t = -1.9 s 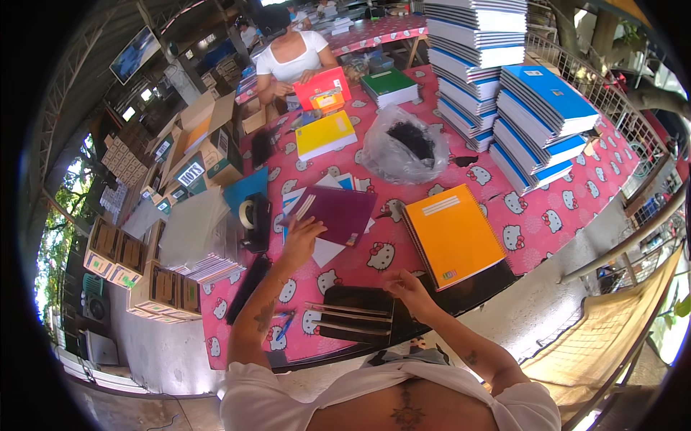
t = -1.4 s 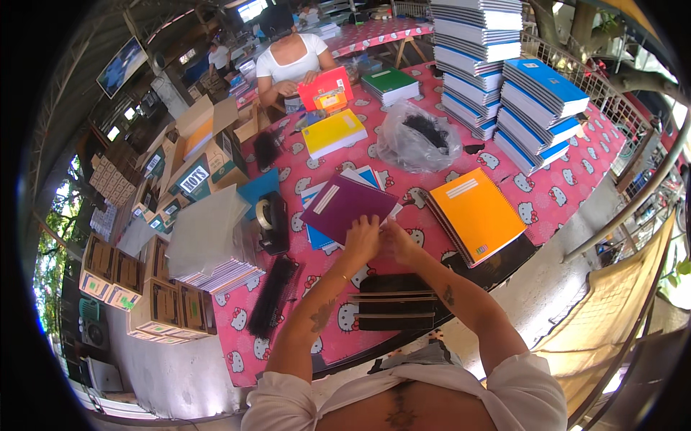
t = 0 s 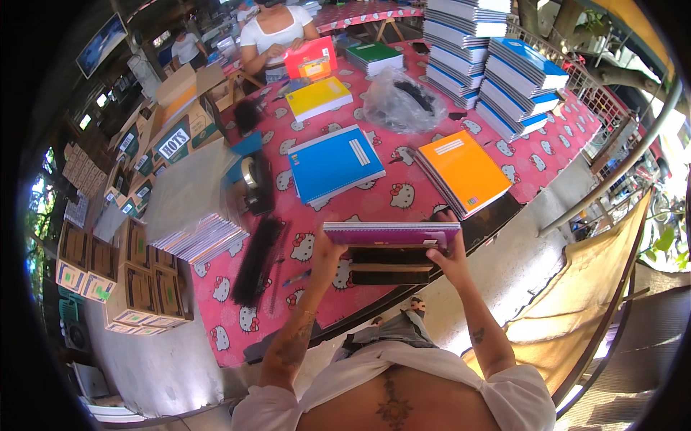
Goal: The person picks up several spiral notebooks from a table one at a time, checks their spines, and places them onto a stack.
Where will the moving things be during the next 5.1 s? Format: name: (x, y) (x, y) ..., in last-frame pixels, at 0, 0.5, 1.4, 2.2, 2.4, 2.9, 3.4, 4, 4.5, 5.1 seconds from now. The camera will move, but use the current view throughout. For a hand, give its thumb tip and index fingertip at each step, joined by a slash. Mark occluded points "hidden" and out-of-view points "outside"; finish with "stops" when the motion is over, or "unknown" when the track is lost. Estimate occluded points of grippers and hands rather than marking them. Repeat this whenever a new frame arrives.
left hand: (348, 251)/(341, 225) (292, 241)/(287, 237) (321, 243)/(318, 231) (331, 239)/(327, 226) (330, 237)/(325, 229) (339, 238)/(329, 231) (358, 240)/(330, 206) (373, 256)/(355, 223) (378, 247)/(357, 213) (391, 233)/(380, 213)
right hand: (426, 249)/(445, 216) (420, 236)/(446, 203) (339, 229)/(338, 226) (344, 238)/(338, 227) (348, 237)/(341, 226) (370, 232)/(361, 226) (372, 231)/(365, 222) (392, 225)/(383, 214) (389, 228)/(379, 213) (419, 233)/(414, 220)

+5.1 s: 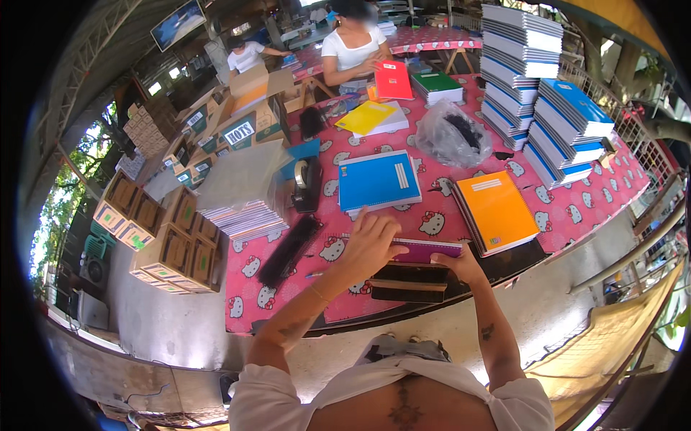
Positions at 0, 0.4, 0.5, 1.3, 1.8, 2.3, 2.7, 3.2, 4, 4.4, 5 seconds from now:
purple spiral notebook: (410, 251) (403, 245) (399, 249) (396, 248) (391, 247) (400, 257) (409, 247) (411, 251) (417, 253) (495, 175) (489, 209)
blue-handled pliers: (317, 276) (317, 276) (317, 276) (317, 276) (317, 276) (317, 276) (324, 277) (343, 263) (322, 282) stops
black slotted notebook holder: (409, 283) (409, 283) (409, 283) (409, 283) (409, 283) (398, 285) (397, 276) stops
left hand: (404, 252)/(399, 232) (411, 245)/(395, 210) (413, 261)/(400, 225) (440, 281)/(436, 242) (451, 283)/(444, 244) (371, 266)/(390, 269) (333, 284)/(324, 270) (337, 253)/(355, 256) (378, 245)/(375, 225) (458, 176)/(448, 146) (477, 218)/(467, 201)
right hand: (432, 258)/(430, 245) (430, 253)/(428, 249) (428, 252)/(426, 248) (428, 259)/(424, 249) (429, 262)/(427, 257) (388, 301)/(393, 284) (373, 262)/(366, 245) (368, 240)/(370, 234) (514, 208)/(521, 199) (532, 232)/(534, 222) (533, 231)/(532, 227)

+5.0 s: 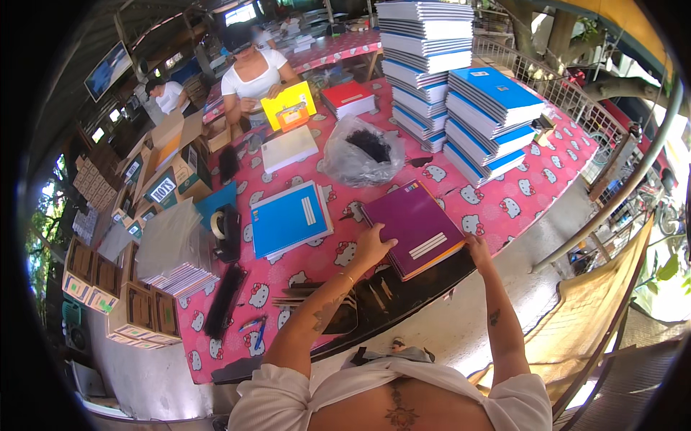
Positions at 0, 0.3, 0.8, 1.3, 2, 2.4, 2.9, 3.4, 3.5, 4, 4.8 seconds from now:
light blue spiral notebook: (288, 218) (291, 217) (284, 216) (285, 221) (333, 273) (324, 291) (313, 289) (308, 293) stops
left hand: (397, 241)/(385, 224) (313, 241)/(309, 225) (298, 242)/(293, 228) (276, 211)/(276, 203) (320, 269)/(321, 259) (286, 298)/(280, 277) (241, 297)/(238, 290) (236, 295)/(230, 282) (243, 302)/(239, 290) (250, 297)/(245, 290) (249, 293)/(246, 286)
right hand: (467, 237)/(467, 233) (483, 243)/(484, 235) (391, 275)/(388, 264) (353, 282)/(365, 258) (369, 291)/(370, 280) (351, 300)/(364, 274) (338, 300)/(350, 277) (263, 295)/(258, 285) (265, 289)/(260, 282) (263, 288)/(259, 284) (262, 291)/(259, 288)

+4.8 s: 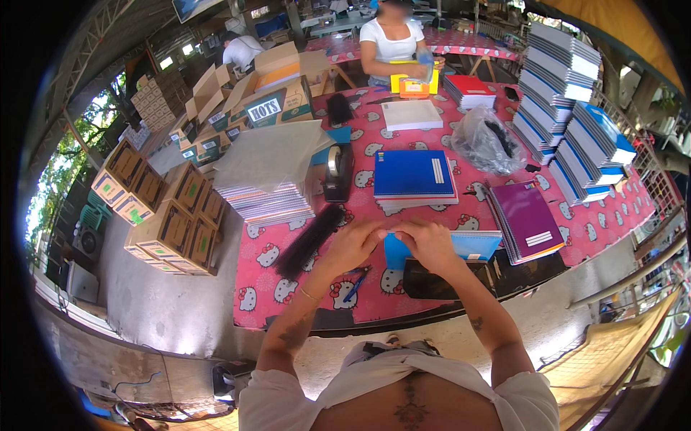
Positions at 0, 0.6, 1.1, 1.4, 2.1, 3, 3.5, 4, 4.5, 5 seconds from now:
light blue spiral notebook: (447, 246) (448, 247) (446, 248) (449, 248) (440, 248) (437, 246) (440, 245) (443, 249) (440, 248) (422, 247)
left hand: (383, 234)/(381, 226) (392, 238)/(388, 227) (384, 237)/(380, 227) (383, 238)/(378, 229) (401, 239)/(397, 217) (415, 248)/(405, 211) (430, 262)/(427, 228) (441, 257)/(436, 230) (447, 249)/(441, 214) (450, 268)/(452, 237)
right hand: (402, 235)/(398, 231) (407, 239)/(399, 231) (393, 236)/(392, 227) (398, 238)/(393, 230) (430, 240)/(427, 234) (449, 241)/(445, 231) (446, 243)/(442, 232) (467, 258)/(465, 247) (464, 253)/(460, 242) (459, 254)/(455, 243)

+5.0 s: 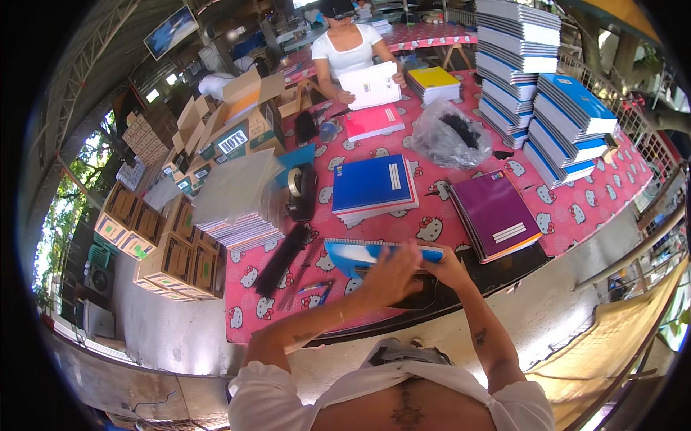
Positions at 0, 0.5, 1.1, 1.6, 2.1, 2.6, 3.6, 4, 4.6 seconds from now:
light blue spiral notebook: (378, 256) (380, 256) (393, 248) (414, 260) (411, 267) (400, 265) (502, 218) stops
blue-handled pliers: (321, 290) (321, 290) (321, 290) (328, 287) (343, 269) (329, 258) (330, 280) (330, 280) hidden
left hand: (411, 274)/(407, 243) (438, 280)/(435, 242) (404, 286)/(388, 259) (335, 291)/(330, 278) (340, 258)/(354, 261) (341, 265)/(347, 254) (448, 213)/(438, 203) (489, 233)/(472, 231) (483, 179)/(469, 161)
right hand: (416, 260)/(411, 249) (423, 258)/(420, 250) (417, 270)/(424, 262) (371, 279)/(364, 264) (371, 246)/(376, 241) (394, 257)/(398, 246) (524, 203)/(527, 197) (522, 209)/(524, 199) (552, 227)/(559, 232)

